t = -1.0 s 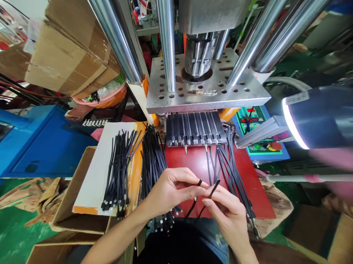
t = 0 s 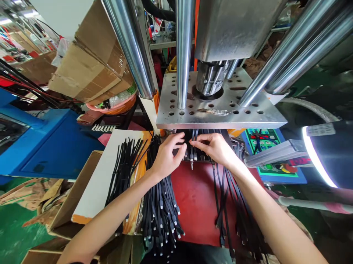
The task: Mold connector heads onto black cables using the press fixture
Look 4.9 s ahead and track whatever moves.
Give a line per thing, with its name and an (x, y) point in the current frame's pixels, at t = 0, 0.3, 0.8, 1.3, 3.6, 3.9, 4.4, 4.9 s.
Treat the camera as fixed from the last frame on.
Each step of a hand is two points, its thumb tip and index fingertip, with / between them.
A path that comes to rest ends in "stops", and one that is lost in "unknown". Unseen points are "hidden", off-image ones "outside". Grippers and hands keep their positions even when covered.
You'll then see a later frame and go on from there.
pair of flat black cables: (188, 139) (189, 138) (190, 138) (191, 138) (195, 142) stops
pair of flat black cables: hidden hidden hidden hidden (228, 263) (224, 254) (217, 232) (207, 193)
left hand: (184, 145)/(187, 137) (187, 163)/(194, 156) (196, 172)/(199, 155) (197, 149)/(195, 134) outside outside/(226, 257) (237, 245)/(227, 249) (205, 145)/(196, 158)
right hand: (189, 140)/(196, 150) (189, 137)/(192, 144) (194, 139)/(196, 139) (202, 137)/(195, 131) outside (219, 244)/(210, 255) (212, 237)/(206, 249) unknown

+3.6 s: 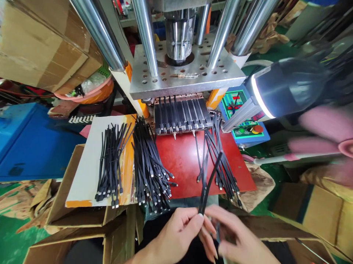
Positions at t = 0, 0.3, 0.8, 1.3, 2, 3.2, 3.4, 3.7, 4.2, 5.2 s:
pair of flat black cables: (204, 198) (199, 192) (191, 175) (186, 154) (187, 110) (186, 111) (188, 110) (186, 115) stops
left hand: (205, 213)/(216, 234) (199, 204)/(204, 196) (202, 174)/(200, 185) (181, 114)/(175, 127) (183, 134)/(188, 125) (193, 121)/(187, 108) (185, 110)/(183, 104) (185, 105)/(184, 103) (120, 215)/(126, 210) (199, 207)/(203, 221)
right hand: (207, 224)/(196, 206) (195, 185)/(190, 197) (190, 183)/(186, 192) unknown

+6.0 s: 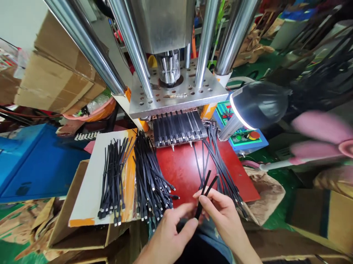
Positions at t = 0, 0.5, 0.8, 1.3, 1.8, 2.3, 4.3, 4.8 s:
pair of flat black cables: (201, 204) (192, 179) (185, 171) (195, 120) (197, 121) (194, 122) (195, 128) (195, 128)
left hand: (201, 215)/(204, 211) (201, 178)/(202, 186) (192, 149)/(189, 163) (186, 124)/(186, 118) (196, 147)/(197, 134) (205, 146)/(199, 128) (160, 208)/(158, 204) (163, 216)/(163, 224)
right hand: (197, 194)/(190, 200) (190, 189)/(183, 196) (184, 194)/(191, 207) (190, 119)/(201, 127) (191, 118)/(192, 118) (206, 126)/(195, 125) unknown

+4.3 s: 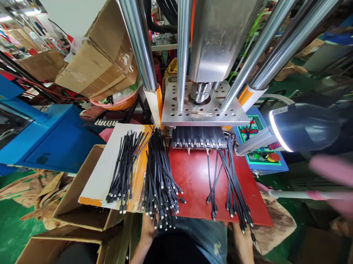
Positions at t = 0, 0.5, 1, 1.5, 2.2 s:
left hand: (164, 208)/(161, 203) (166, 216)/(163, 225) (165, 233)/(173, 237) (171, 236)/(177, 239) (170, 227)/(181, 240)

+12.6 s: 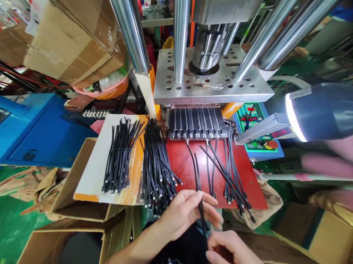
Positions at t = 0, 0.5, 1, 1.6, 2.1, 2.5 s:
pair of flat black cables: (200, 202) (205, 192) (203, 186) (193, 152) (173, 119) (174, 121)
left hand: (202, 191)/(215, 207) (203, 192)/(205, 190) (210, 183)/(207, 190) (179, 120)/(179, 122) (171, 141)/(177, 134) (180, 146)/(182, 133)
right hand: (205, 247)/(212, 259) (197, 193)/(191, 202) (199, 193)/(190, 200) (183, 166)/(191, 177) (171, 114)/(183, 122) (178, 115)/(180, 117)

